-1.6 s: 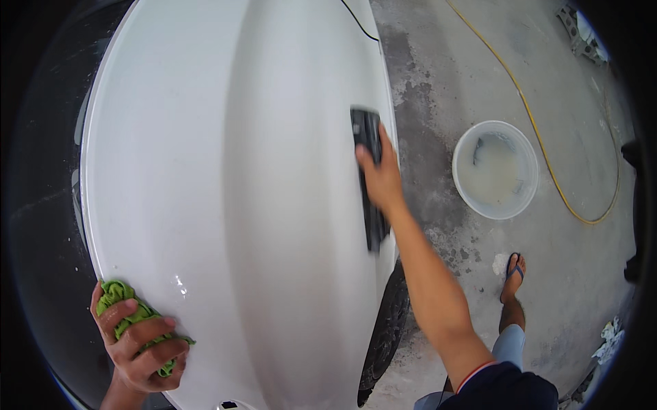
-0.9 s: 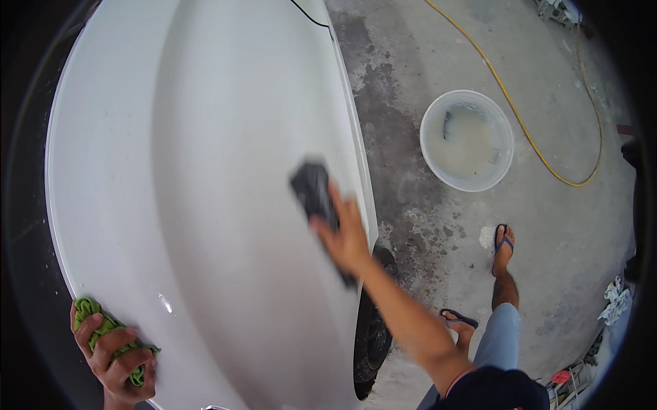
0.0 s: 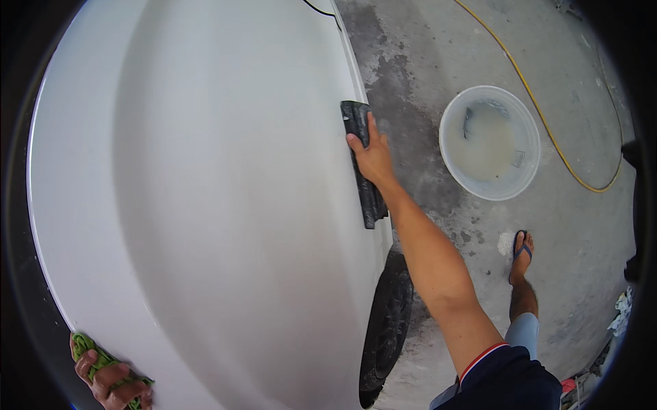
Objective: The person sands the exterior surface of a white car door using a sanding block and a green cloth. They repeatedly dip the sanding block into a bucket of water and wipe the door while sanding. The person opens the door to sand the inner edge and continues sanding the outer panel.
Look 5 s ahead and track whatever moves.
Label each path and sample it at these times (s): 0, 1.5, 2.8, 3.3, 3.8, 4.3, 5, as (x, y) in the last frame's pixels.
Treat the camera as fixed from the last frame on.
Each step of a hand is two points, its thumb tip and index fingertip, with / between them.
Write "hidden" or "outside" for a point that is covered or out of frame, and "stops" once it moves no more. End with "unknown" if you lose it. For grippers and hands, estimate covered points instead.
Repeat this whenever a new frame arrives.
long black sanding block: (363, 164) (626, 220) (316, 318) (358, 180) (361, 169) (360, 170) (330, 307)
green cloth: (107, 369) (396, 256) (163, 387) (159, 386) (138, 379) (142, 381) (148, 383)
left hand: (134, 388)/(130, 386) (415, 248)/(413, 244) outside/(206, 406) outside/(185, 408) outside outside outside
right hand: (349, 146)/(372, 124) (633, 198)/(632, 187) (305, 323)/(336, 283) (341, 178)/(362, 156) (351, 159)/(374, 142) (350, 158)/(371, 140) (319, 320)/(341, 284)

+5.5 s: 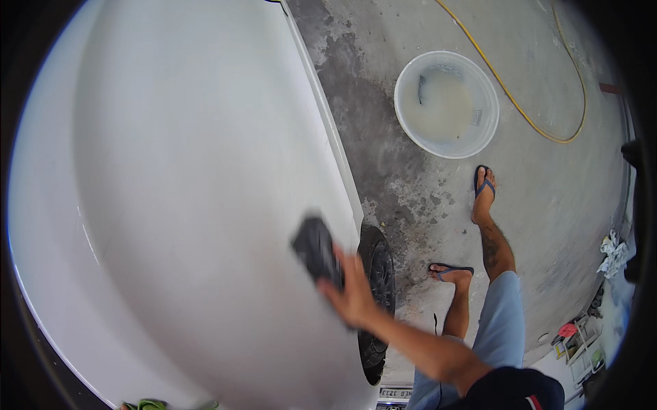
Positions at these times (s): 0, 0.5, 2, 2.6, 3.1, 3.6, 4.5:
long black sanding block: (326, 269) (334, 257) (250, 179) (263, 267) (228, 173) (228, 138) (278, 145)
green cloth: (152, 405) outside outside (169, 409) (169, 405) outside (153, 409)
right hand: (316, 279)/(333, 238) (323, 257)/(342, 223) (244, 211)/(255, 144) (264, 301)/(268, 245) (233, 223)/(238, 160) (225, 186)/(234, 126) (271, 220)/(277, 176)

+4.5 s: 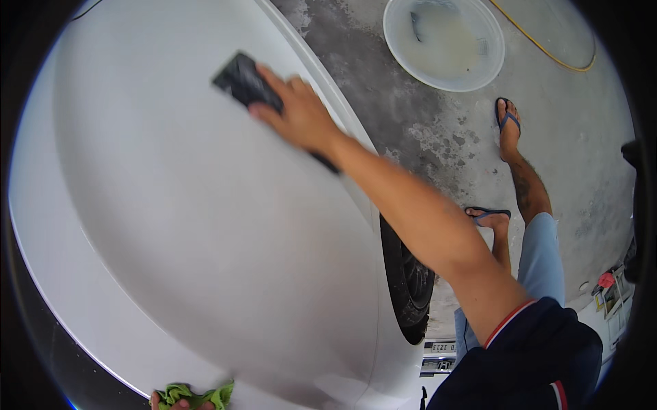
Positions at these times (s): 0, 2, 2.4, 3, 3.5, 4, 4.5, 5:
long black sanding block: (272, 107) (399, 61) (465, 32) (499, 21) (490, 21) (390, 79) (336, 138) (319, 91)
green cloth: (193, 396) (130, 273) (322, 97) (421, 27) (426, 21) (159, 136) (211, 322) (269, 372)
left hand: outside (159, 260)/(124, 248) (339, 84)/(330, 74) (436, 31)/(430, 15) (428, 11)/(415, 9) (234, 121)/(198, 111) (246, 293)/(235, 281) (294, 346)/(282, 338)
right hand: (283, 182)/(280, 137) (393, 27)/(374, 35) (486, 1)/outside outside outside (386, 43)/(370, 34) (318, 129)/(325, 91) (304, 78)/(314, 53)

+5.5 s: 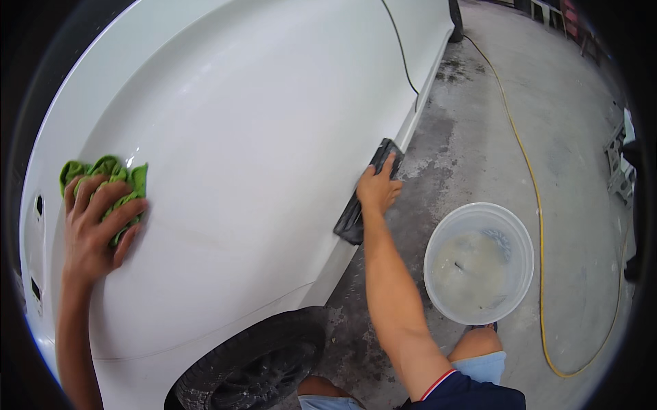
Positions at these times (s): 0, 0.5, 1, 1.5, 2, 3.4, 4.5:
long black sanding block: (369, 192) (359, 210) (330, 249) (345, 225) (369, 197) (412, 190) (353, 208)
green cloth: (108, 190) (109, 187) (110, 190) (108, 193) (108, 195) (118, 171) (222, 143)
left hand: (128, 224)/(133, 204) (132, 225)/(133, 205) (128, 229)/(129, 208) (125, 235)/(127, 212) (124, 235)/(127, 213) (150, 196)/(150, 153) (268, 162)/(273, 155)
right hand: (363, 183)/(388, 171) (360, 188)/(385, 171) (334, 223)/(361, 203) (348, 202)/(375, 183) (363, 185)/(387, 168) (408, 175)/(434, 168) (355, 198)/(385, 189)

